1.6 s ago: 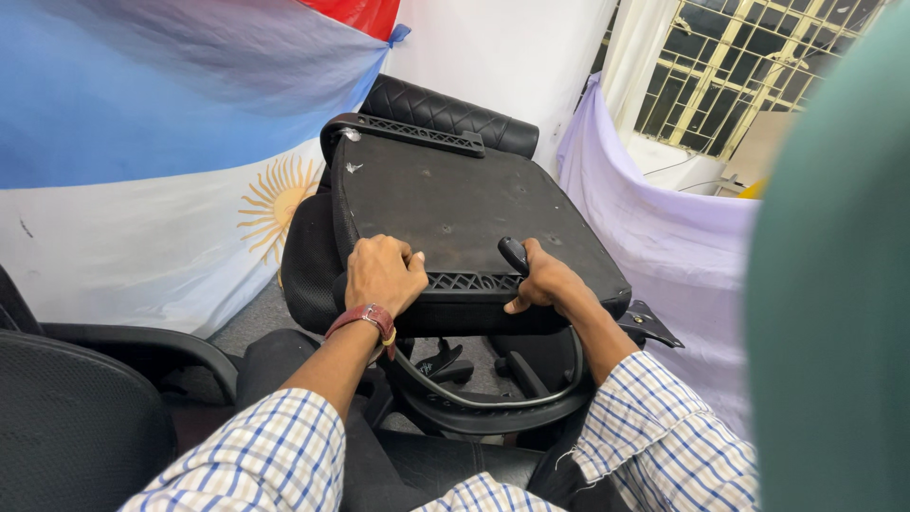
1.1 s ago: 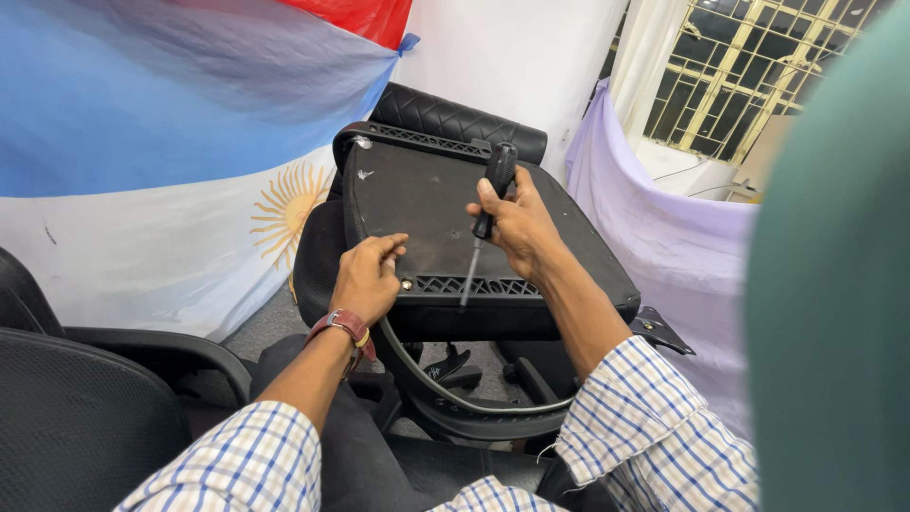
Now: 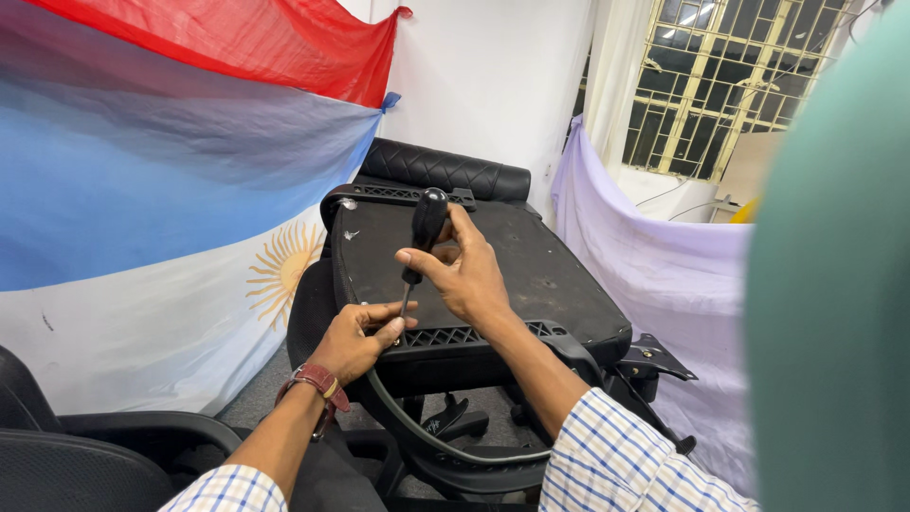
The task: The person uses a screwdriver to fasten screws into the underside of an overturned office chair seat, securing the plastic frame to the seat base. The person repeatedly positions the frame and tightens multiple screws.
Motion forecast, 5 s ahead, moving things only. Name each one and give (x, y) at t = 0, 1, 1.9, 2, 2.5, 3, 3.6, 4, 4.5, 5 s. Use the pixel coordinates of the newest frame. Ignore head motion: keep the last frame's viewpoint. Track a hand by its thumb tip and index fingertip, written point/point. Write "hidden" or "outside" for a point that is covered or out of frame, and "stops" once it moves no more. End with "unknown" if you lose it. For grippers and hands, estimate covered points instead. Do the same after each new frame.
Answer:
left hand: (402, 324)/(413, 308) (399, 315)/(398, 306) (409, 312)/(405, 302) stops
right hand: (400, 256)/(425, 218) (402, 208)/(413, 171) (407, 185)/(456, 197) (405, 185)/(461, 184) (406, 179)/(466, 184) (400, 184)/(430, 170) (401, 187)/(444, 170) (426, 192)/(431, 165) (403, 202)/(434, 174) (392, 211)/(436, 179)

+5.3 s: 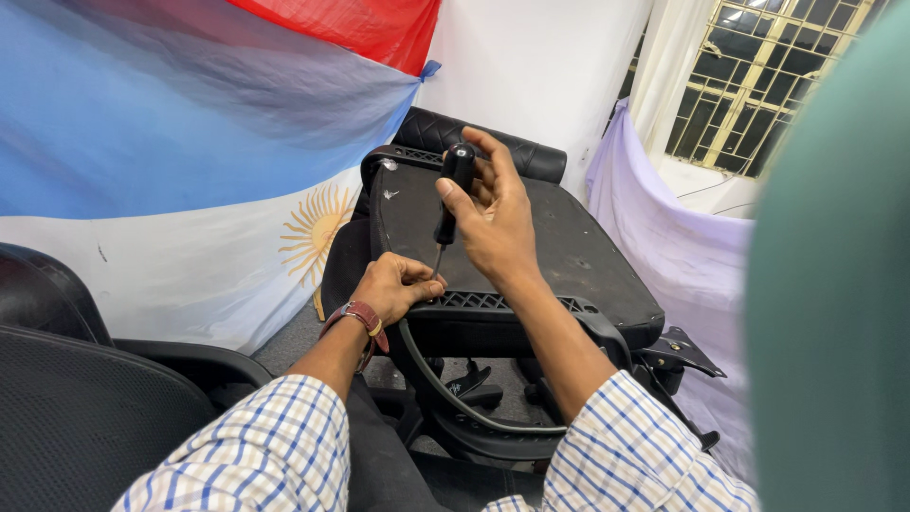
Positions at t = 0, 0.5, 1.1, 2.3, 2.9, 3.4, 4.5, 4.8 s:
black-handled screwdriver: (448, 220) (452, 217) (458, 215) (469, 220) stops
left hand: (442, 290)/(443, 282) (447, 287)/(449, 280) (449, 281)/(457, 270) stops
right hand: (437, 180)/(464, 128) (450, 178)/(475, 124) (460, 179)/(480, 122) (457, 182)/(485, 141) (461, 178)/(497, 125) (464, 173)/(483, 129) (456, 184)/(487, 150) (462, 175)/(483, 139)

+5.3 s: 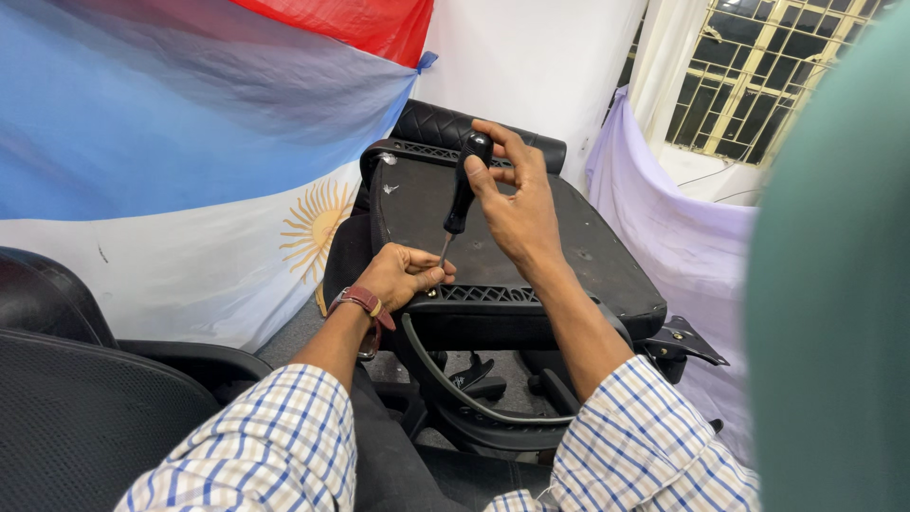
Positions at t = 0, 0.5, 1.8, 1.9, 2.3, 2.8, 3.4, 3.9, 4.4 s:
right hand: (469, 165)/(479, 126) (447, 176)/(474, 135) (437, 178)/(495, 151) (444, 176)/(498, 152) (460, 160)/(483, 137) (452, 165)/(476, 133) (460, 169)/(482, 139) (453, 161)/(491, 141) (461, 159)/(485, 139)

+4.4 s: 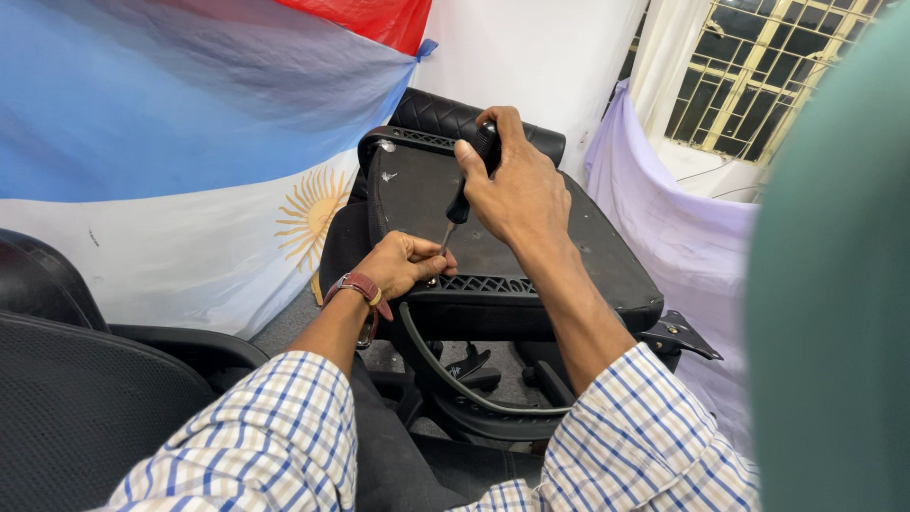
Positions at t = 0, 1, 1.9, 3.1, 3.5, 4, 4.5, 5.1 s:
black-handled screwdriver: (461, 202) (465, 205) (470, 198) (460, 194) (462, 198) (463, 200) (466, 200) (476, 212)
right hand: (464, 149)/(489, 129) (444, 171)/(482, 150) (465, 158)/(488, 123) (458, 153)/(491, 127) (445, 160)/(495, 137) (456, 149)/(477, 120) (470, 145)/(481, 116) (477, 124)/(512, 130)

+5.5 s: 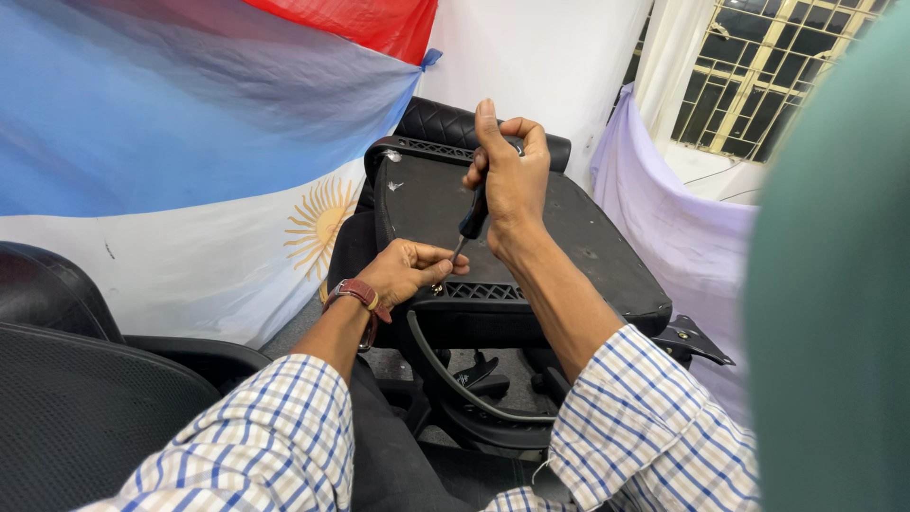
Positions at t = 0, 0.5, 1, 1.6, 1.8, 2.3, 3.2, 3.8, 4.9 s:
black-handled screwdriver: (476, 213) (473, 216) (465, 212) (468, 195) (468, 196) (466, 198) (471, 194) (467, 197) (464, 192)
left hand: (453, 268)/(461, 262) (456, 271)/(454, 262) (453, 268)/(461, 262) (456, 257)/(459, 252) (457, 259)/(458, 251) (463, 262)/(463, 256) (453, 257)/(451, 244) (457, 264)/(459, 256) (450, 258)/(455, 252)
right hand: (481, 99)/(494, 129) (491, 88)/(495, 125) (458, 101)/(482, 115) (475, 133)/(479, 109) (463, 142)/(491, 130) (453, 150)/(483, 131) (468, 136)/(485, 105) (452, 143)/(486, 123) (470, 135)/(480, 108)

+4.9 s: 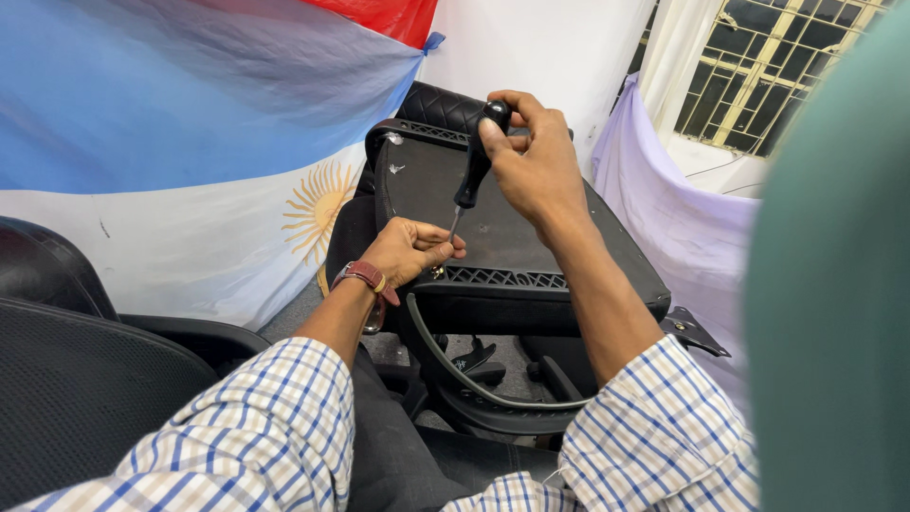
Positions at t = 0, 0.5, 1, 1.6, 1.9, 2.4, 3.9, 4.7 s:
black-handled screwdriver: (472, 181) (480, 183) (474, 180) (483, 197) (481, 188) (483, 188) (494, 195) (494, 189)
left hand: (455, 249)/(460, 243) (458, 246)/(468, 238) (455, 248)/(456, 238) (461, 260)/(458, 248) (460, 249)/(467, 245) (464, 253)/(467, 249) (466, 262)/(469, 259) (457, 259)/(462, 255)
right hand: (481, 122)/(492, 95) (485, 129)/(493, 95) (478, 126)/(503, 104) (470, 106)/(530, 136) (466, 154)/(500, 132) (478, 136)/(507, 144) (491, 184)/(493, 158) (497, 133)/(532, 147)

